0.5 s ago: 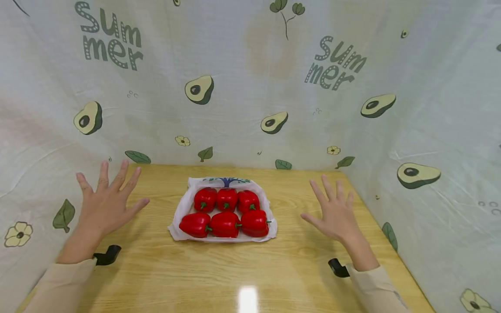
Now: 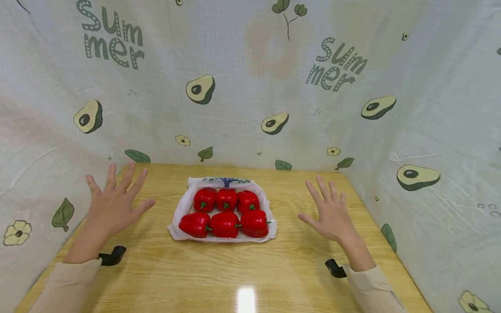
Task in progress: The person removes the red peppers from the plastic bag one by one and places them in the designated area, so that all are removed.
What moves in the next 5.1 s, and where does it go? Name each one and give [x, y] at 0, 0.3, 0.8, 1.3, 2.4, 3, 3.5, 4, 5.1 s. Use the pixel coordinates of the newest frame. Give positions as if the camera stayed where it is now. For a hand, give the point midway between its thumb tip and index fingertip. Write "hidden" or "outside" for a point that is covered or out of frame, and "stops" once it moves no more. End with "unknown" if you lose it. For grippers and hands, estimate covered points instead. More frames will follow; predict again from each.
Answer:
left hand: [147, 187] [153, 186] [167, 190] [174, 193] [185, 202] [187, 207] stops
right hand: [306, 200] [302, 198] [293, 199] [285, 200] [269, 212] [262, 217] [261, 221] [261, 224] [258, 230]

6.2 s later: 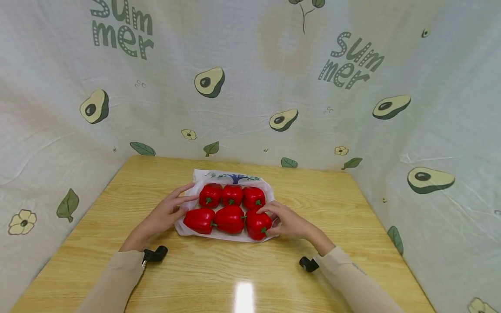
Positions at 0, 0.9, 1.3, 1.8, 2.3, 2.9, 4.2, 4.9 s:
red bell pepper: [259, 224] [259, 224] [259, 225] [265, 217] [286, 195] [299, 185] [292, 186] [294, 190]
right hand: [263, 227] [263, 227] [263, 227] [270, 219] [293, 199] [305, 188] [297, 186] [300, 191]

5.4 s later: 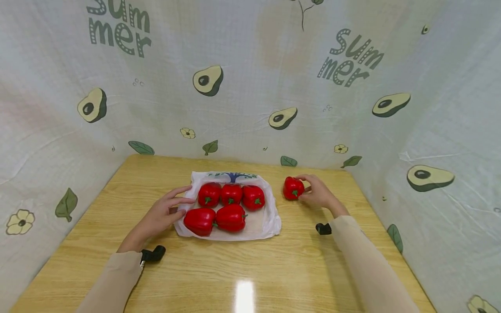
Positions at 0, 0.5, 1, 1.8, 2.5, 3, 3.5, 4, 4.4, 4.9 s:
right hand: [300, 189] [303, 184] [284, 186] [253, 202] [243, 213] [240, 216] [239, 219] [239, 222] stops

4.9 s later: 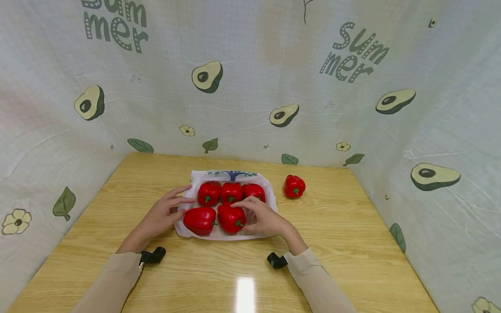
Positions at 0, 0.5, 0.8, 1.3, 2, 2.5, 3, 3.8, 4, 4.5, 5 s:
red bell pepper: [232, 218] [231, 219] [230, 219] [231, 219] [232, 218] [236, 210] [247, 201] [261, 192] [268, 189] [287, 183] [307, 177]
right hand: [237, 222] [235, 221] [234, 221] [233, 222] [234, 222] [240, 214] [251, 204] [268, 195] [274, 194] [293, 187] [313, 181]

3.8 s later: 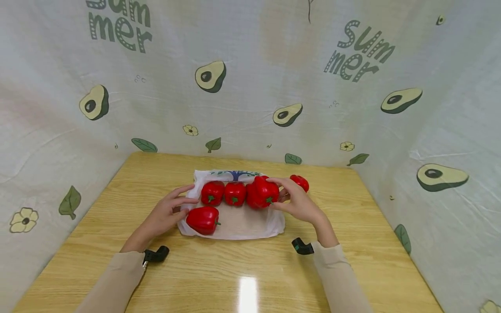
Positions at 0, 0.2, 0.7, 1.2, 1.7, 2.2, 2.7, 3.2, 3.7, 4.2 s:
red bell pepper: [265, 192] [271, 189] [290, 183] [310, 177] [326, 175] [330, 179] [326, 185] [323, 188] stops
right hand: [271, 195] [277, 194] [296, 187] [317, 181] [333, 179] [336, 182] [333, 187] [329, 190] stops

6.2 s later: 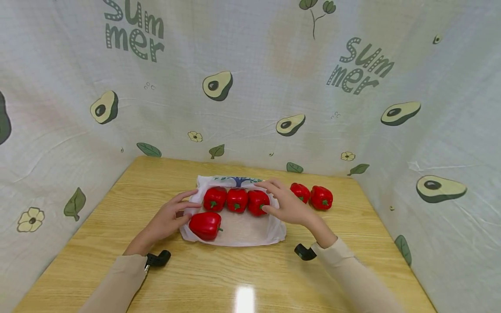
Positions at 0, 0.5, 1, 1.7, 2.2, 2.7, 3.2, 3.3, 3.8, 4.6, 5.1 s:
right hand: [259, 199] [244, 206] [231, 215] [220, 224] [215, 226] [210, 229] stops

